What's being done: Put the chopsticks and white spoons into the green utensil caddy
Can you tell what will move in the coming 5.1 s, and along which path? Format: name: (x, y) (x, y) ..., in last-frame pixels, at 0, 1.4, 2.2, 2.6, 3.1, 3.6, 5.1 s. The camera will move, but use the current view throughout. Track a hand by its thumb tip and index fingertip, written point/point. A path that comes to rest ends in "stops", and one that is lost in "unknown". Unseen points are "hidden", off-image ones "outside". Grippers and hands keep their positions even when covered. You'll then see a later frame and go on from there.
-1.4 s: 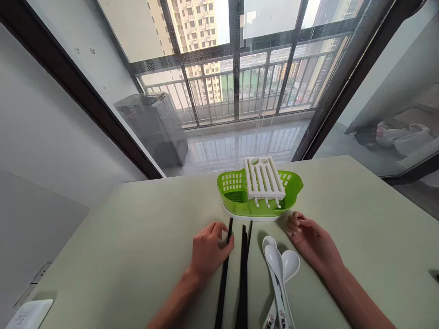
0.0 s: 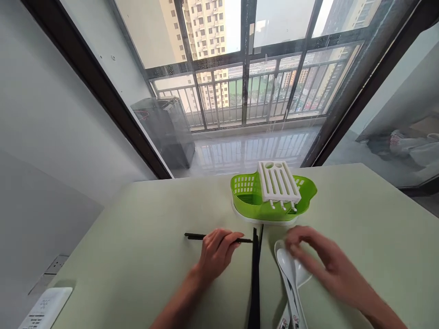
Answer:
pair of black chopsticks: (218, 239) (259, 225) (252, 174) (254, 171) stops
pair of black chopsticks: (255, 279) (255, 279) (255, 279) (255, 279) (255, 279) (252, 266) (247, 271)
right hand: (293, 249)/(286, 242) (259, 220)/(255, 223) (249, 157)/(261, 165) (269, 155)/(276, 148) (279, 238)/(272, 225) (283, 242)/(276, 227) (285, 256)/(271, 237)

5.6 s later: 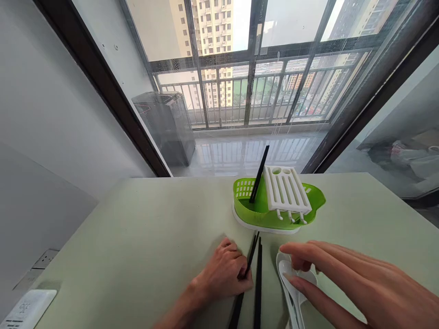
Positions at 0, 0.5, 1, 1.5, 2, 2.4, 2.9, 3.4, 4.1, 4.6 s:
pair of black chopsticks: (244, 281) (241, 282) (219, 271) (235, 253) (246, 236) (248, 237) (250, 236) (253, 211) (257, 178) (259, 177)
left hand: (244, 272)/(240, 276) (243, 273)/(235, 277) (228, 249)/(230, 268) (230, 250)/(236, 262) (242, 250)/(241, 246) (245, 250)/(244, 248) (249, 250)/(246, 249) (242, 240)/(235, 229) (238, 236)/(237, 240) (249, 256)/(244, 259)
right hand: (300, 284)/(282, 257) (286, 274)/(274, 256) (227, 233)/(239, 257) (231, 222)/(247, 239) (247, 232)/(244, 238) (253, 235)/(248, 241) (260, 232)/(258, 235) unknown

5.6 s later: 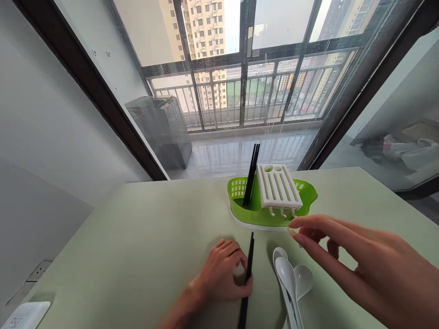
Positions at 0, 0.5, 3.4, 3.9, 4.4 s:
pair of black chopsticks: (248, 281) (220, 242) (249, 259) (253, 255) (267, 174)
left hand: (246, 280)/(246, 269) (227, 243)/(226, 240) (247, 262)/(254, 268) (248, 261)/(255, 261) (216, 234)/(232, 236)
right hand: (301, 246)/(294, 237) (318, 246)/(308, 230) (261, 255)/(261, 272) (277, 261)/(268, 260) (269, 161)/(277, 166)

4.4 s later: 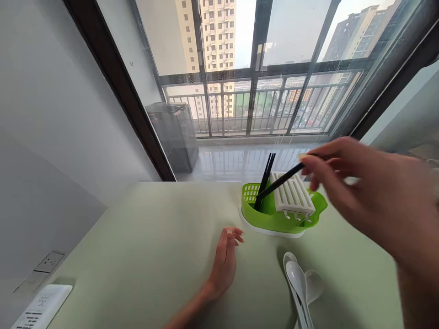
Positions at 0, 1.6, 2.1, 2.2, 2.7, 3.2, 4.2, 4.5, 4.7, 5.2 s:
pair of black chopsticks: (287, 176) (266, 181) stops
white soup spoon: (300, 286) (300, 286) (306, 282) (302, 267) (282, 192) (266, 209) (261, 208) stops
left hand: (230, 232)/(243, 236) (253, 246)/(254, 257) (253, 248)/(255, 257) stops
right hand: (292, 164)/(296, 169) (304, 271)/(297, 265) (303, 264)/(308, 273) unknown

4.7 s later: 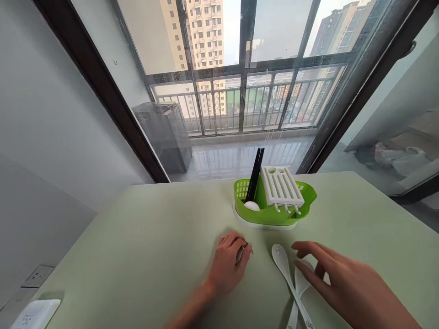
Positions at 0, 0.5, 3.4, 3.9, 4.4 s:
white soup spoon: (288, 277) (287, 276) (236, 194) (239, 195) (240, 195)
left hand: (249, 247)/(250, 255) (249, 248)/(250, 254) (217, 194)/(235, 191) (222, 202)/(226, 187) (279, 290)/(277, 254)
right hand: (302, 262)/(296, 255) (295, 284)/(281, 255) unknown

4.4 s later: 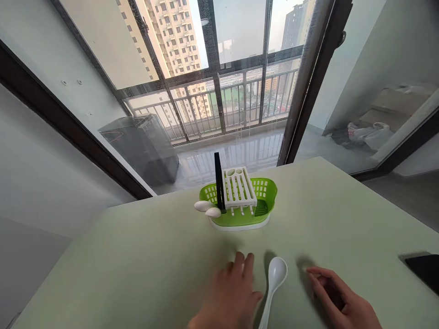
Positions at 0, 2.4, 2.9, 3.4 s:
white soup spoon: (274, 283) (203, 196) stops
left hand: (256, 296)/(254, 258) (198, 193)/(201, 195) (196, 194)/(200, 195) (182, 215)/(183, 212)

